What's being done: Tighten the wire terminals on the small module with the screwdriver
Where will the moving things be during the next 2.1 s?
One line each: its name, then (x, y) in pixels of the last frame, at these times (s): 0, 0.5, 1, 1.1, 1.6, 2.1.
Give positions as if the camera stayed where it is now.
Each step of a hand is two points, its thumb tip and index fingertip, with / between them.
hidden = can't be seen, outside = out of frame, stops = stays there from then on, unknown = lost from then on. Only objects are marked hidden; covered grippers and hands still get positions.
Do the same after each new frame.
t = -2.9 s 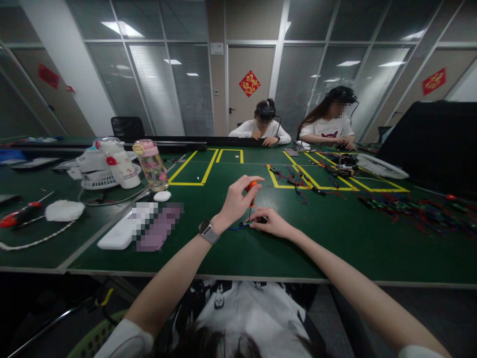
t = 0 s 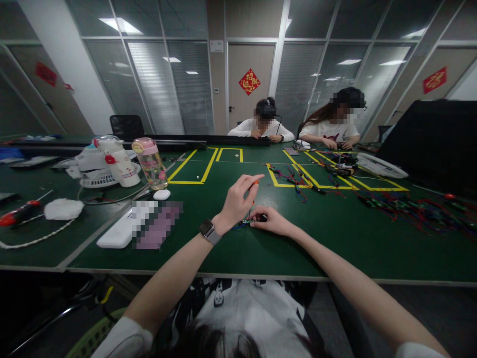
right hand: (249, 226)/(248, 222) (249, 225)/(248, 222) (249, 225)/(248, 222) (249, 226)/(247, 221) (248, 221)/(247, 220) (255, 207)/(252, 206)

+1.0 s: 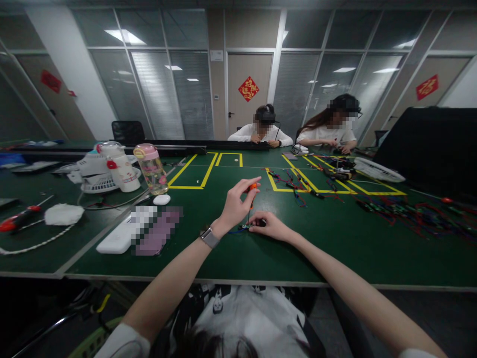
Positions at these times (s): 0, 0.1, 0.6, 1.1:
right hand: (248, 230)/(247, 226) (248, 230)/(247, 226) (247, 226)/(246, 224) (254, 212)/(252, 210)

